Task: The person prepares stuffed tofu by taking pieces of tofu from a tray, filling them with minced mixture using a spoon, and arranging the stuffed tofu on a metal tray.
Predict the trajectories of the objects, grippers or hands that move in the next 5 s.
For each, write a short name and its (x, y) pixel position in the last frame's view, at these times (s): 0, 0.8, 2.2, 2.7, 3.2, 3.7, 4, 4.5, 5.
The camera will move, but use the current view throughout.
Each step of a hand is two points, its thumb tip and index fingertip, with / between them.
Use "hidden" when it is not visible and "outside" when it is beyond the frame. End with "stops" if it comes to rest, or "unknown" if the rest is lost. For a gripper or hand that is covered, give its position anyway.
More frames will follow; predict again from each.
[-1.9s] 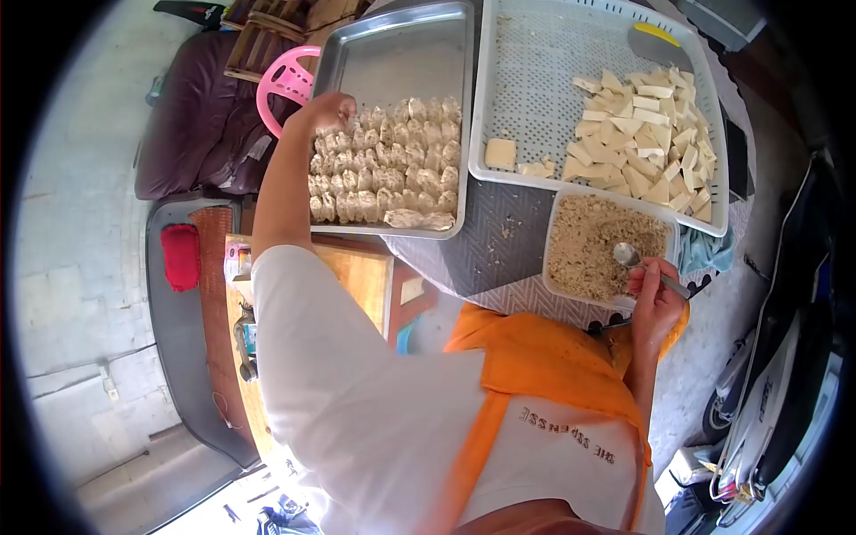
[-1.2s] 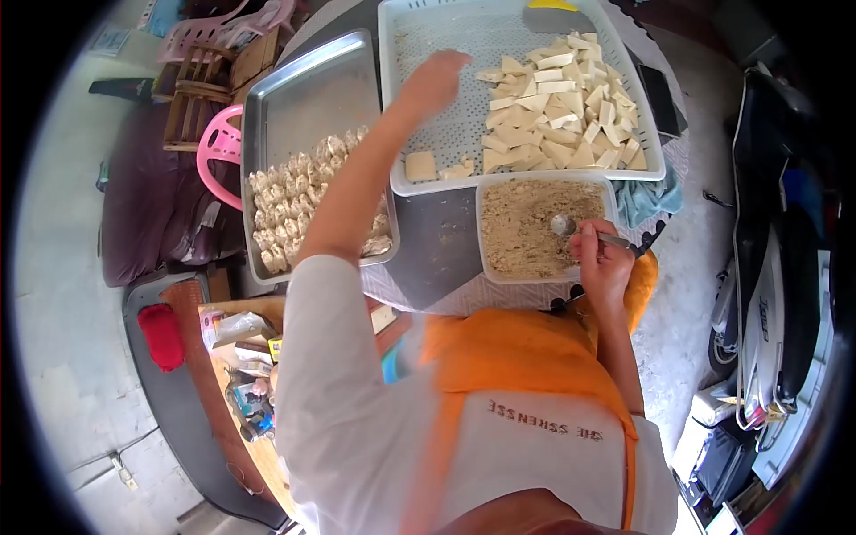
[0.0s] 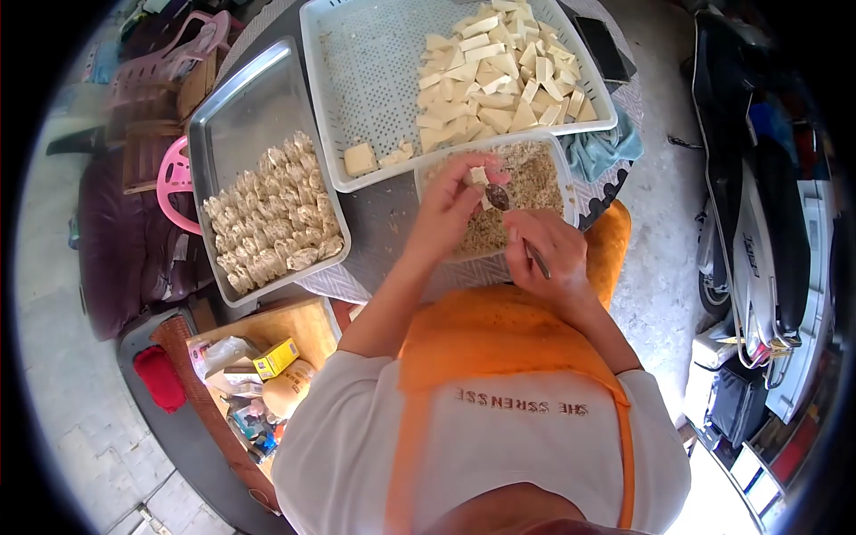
metal spoon: (514, 222) (540, 178) (518, 206) (533, 197) (506, 223) (532, 195) (535, 196) (529, 196) (558, 195)
tofu piece: (477, 178) (461, 176) (474, 197) (472, 191) (470, 195) (476, 197) (486, 197) (485, 204) (498, 190)
left hand: (476, 190)/(495, 161) (463, 181)/(473, 157) (459, 162)/(483, 162) (470, 165)/(485, 167) (457, 163)/(468, 193) (474, 178)/(492, 198) (491, 181)/(514, 192) (489, 181)/(485, 222) (505, 186)/(508, 166)
right hand: (517, 233)/(513, 217) (527, 179)/(513, 189) (510, 201)/(503, 201) (545, 188)/(532, 189) (502, 223)/(502, 226) (528, 193)/(528, 196) (530, 194)/(528, 193) (529, 194)/(524, 195) (560, 188)/(545, 190)

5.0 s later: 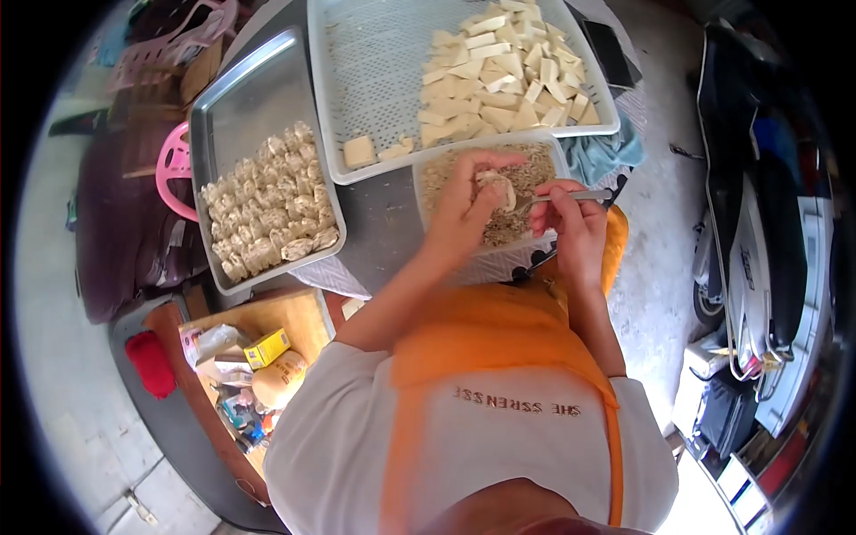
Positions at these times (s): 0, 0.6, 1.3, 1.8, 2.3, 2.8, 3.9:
metal spoon: (556, 197) (548, 188) (531, 189) (538, 188) (546, 188) (554, 191) (517, 227)
tofu piece: (496, 189) (475, 186) (457, 193) (461, 197) (465, 189) (468, 203) (480, 197)
left hand: (503, 184)/(507, 165) (483, 177)/(488, 161) (442, 152)/(454, 182) (453, 159)/(464, 188) (469, 163)/(484, 176) (468, 165)/(476, 200) (457, 158)/(495, 184)
right hand: (559, 189)/(543, 191) (553, 183)/(544, 182) (533, 184)/(524, 185) (549, 181)/(534, 179) (558, 181)/(544, 180) (568, 186)/(554, 181) (515, 222)/(511, 220)

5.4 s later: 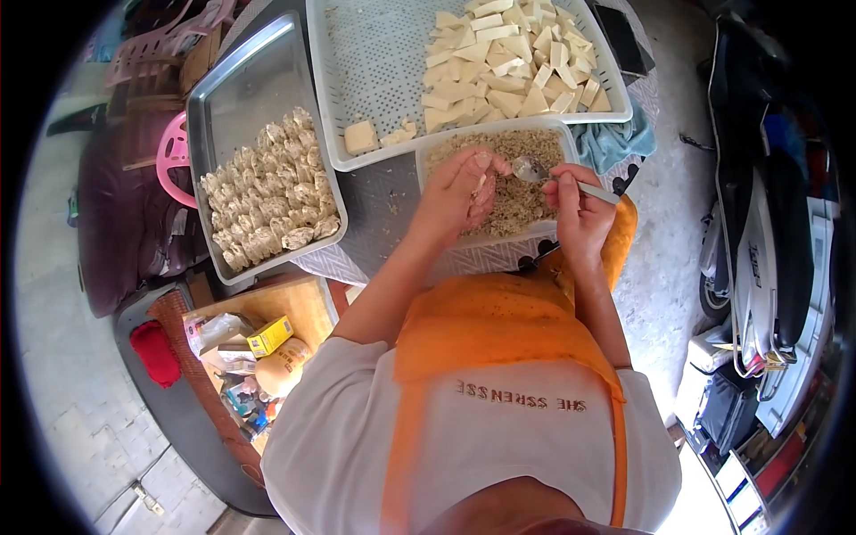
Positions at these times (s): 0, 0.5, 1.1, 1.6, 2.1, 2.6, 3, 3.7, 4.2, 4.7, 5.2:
metal spoon: (558, 181) (556, 182) (555, 184) (549, 197) (582, 177) (548, 178) (542, 182) (543, 181) (545, 182) (547, 182) (550, 175)
tofu piece: (480, 185) (474, 193) (473, 194) (483, 173) (489, 175) (479, 189) (465, 190) (294, 92) (295, 100) stops
tofu piece: hidden hidden hidden hidden hidden hidden hidden (442, 15) (442, 15) (453, 26) (443, 90)
left hand: (483, 151)/(486, 184) (478, 156)/(487, 185) (477, 153)/(481, 192) (467, 141)/(482, 146) (501, 181)/(505, 165) (477, 158)/(480, 193) (475, 162)/(478, 198) (298, 79)/(300, 76) (302, 70)/(297, 69) (442, 34)/(455, 15) (447, 107)/(435, 85)
right hand: (564, 174)/(554, 172) (561, 177)/(551, 175) (559, 178)/(550, 179) (557, 192)/(545, 193) (596, 173)/(581, 168) (550, 170)/(544, 171) (546, 177)/(542, 179) (544, 179)/(542, 179) (547, 177)/(545, 180) (544, 179)/(543, 186) (553, 171)/(543, 175)

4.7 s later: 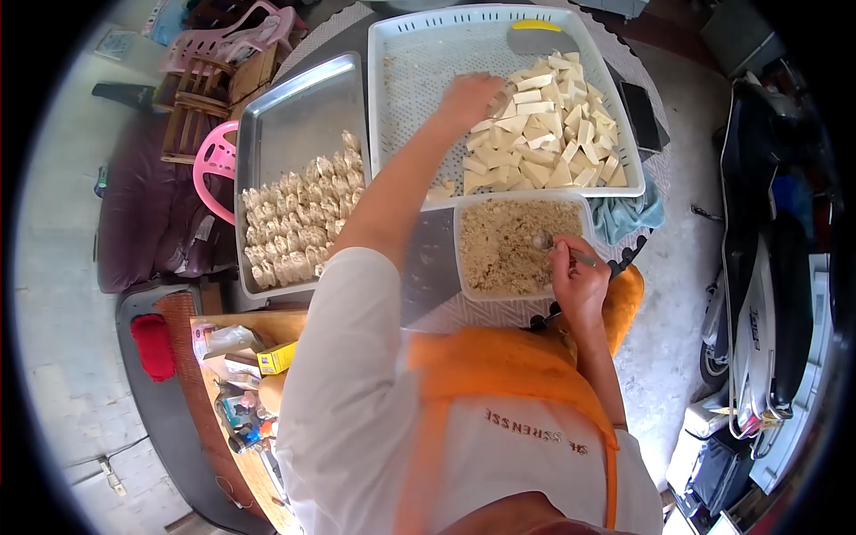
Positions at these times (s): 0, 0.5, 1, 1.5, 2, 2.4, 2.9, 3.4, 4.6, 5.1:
metal spoon: (564, 249) (568, 242) (581, 262) (546, 267) (572, 238) (573, 233) (556, 241) (584, 257) (544, 248) (578, 240)
tofu piece: (499, 98) (491, 161) (520, 229) (514, 227) (511, 228) (498, 218) (517, 231) (508, 233) (504, 238) (500, 240)
left hand: (487, 103)/(501, 86) (489, 174)/(482, 153) (519, 240)/(528, 210) (508, 236)/(527, 212) (514, 231)/(527, 218) (502, 221)/(511, 204) (521, 235)/(536, 224) (512, 227)/(525, 221) (490, 202)/(519, 219) (495, 204)/(519, 221)
right hand: (563, 246)/(561, 252) (571, 239)/(562, 242) (580, 260)/(579, 256) (544, 271)/(545, 263) (571, 239)/(565, 239) (567, 227)/(555, 232) (533, 238)/(534, 232) (584, 245)/(577, 255) (541, 239)/(536, 242) (593, 231)/(577, 235)

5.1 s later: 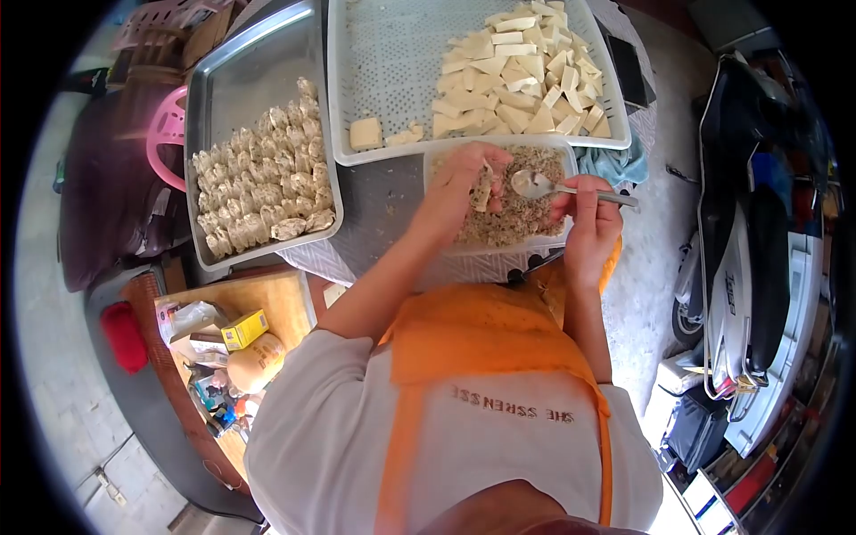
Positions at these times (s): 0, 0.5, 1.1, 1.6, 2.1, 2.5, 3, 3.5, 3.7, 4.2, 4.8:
metal spoon: (567, 190) (552, 194) (550, 197) (549, 199) (544, 198) (543, 198) (544, 196) (548, 196) (550, 197) (547, 195) (572, 221)
tofu piece: (481, 187) (483, 196) (481, 191) (476, 192) (269, 69) (292, 91) stops
tofu piece: hidden hidden hidden hidden hidden hidden hidden (512, 28) (512, 25) (465, 74) (495, 176)
left hand: (472, 148)/(500, 167) (489, 161)/(486, 200) (482, 156)/(489, 188) (476, 155)/(474, 196) (283, 57)/(283, 55) (291, 78)/(298, 81) (321, 45)/(318, 43) (516, 40)/(517, 25) (508, 49)/(517, 32) (460, 74)/(471, 59) (500, 181)/(513, 151)
right hand: (585, 181)/(565, 184) (561, 184)/(547, 190) (555, 186)/(546, 193) (554, 190)/(545, 199) (549, 188)/(544, 200) (545, 190)/(542, 199) (545, 190)/(542, 200) (545, 191)/(543, 200) (545, 192)/(543, 200) (551, 190)/(544, 199) (561, 217)/(561, 211)

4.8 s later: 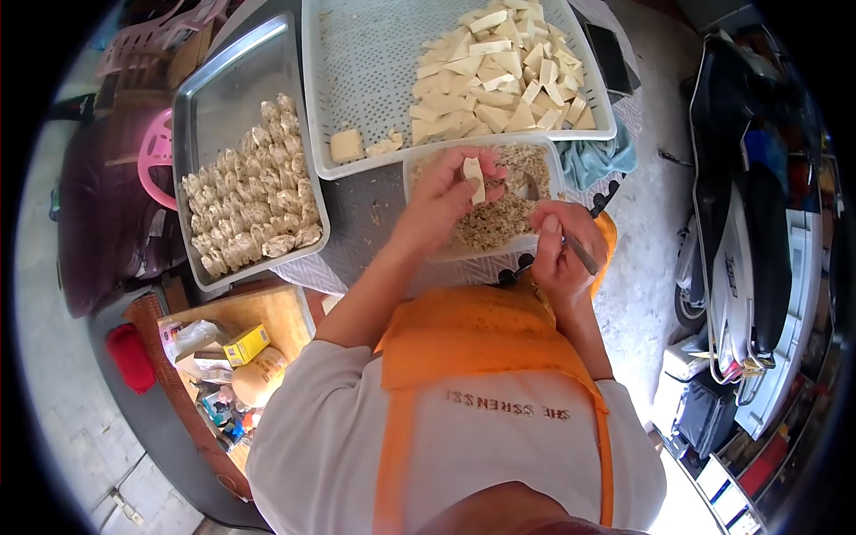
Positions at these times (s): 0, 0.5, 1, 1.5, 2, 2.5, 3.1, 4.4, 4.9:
metal spoon: (554, 221) (503, 219) (506, 194) (538, 188) (497, 197) (570, 200) (518, 195) stops
tofu piece: (473, 179) (477, 182) (460, 172) (469, 181) (478, 182) (468, 185) (460, 190) stops
left hand: (479, 184)/(491, 152) (481, 189)/(498, 174) (469, 176)/(481, 158) (468, 199)/(494, 167) (483, 189)/(499, 172) (472, 183)/(487, 171) (451, 154)/(472, 161) (458, 166)/(461, 200) (458, 159)/(467, 192)
right hand: (542, 216)/(541, 212) (501, 209)/(496, 204) (496, 200)/(500, 207) (544, 181)/(527, 181) (491, 186)/(487, 182) (574, 189)/(563, 194) (525, 189)/(511, 194) (524, 186)/(516, 197) (524, 188)/(517, 201)

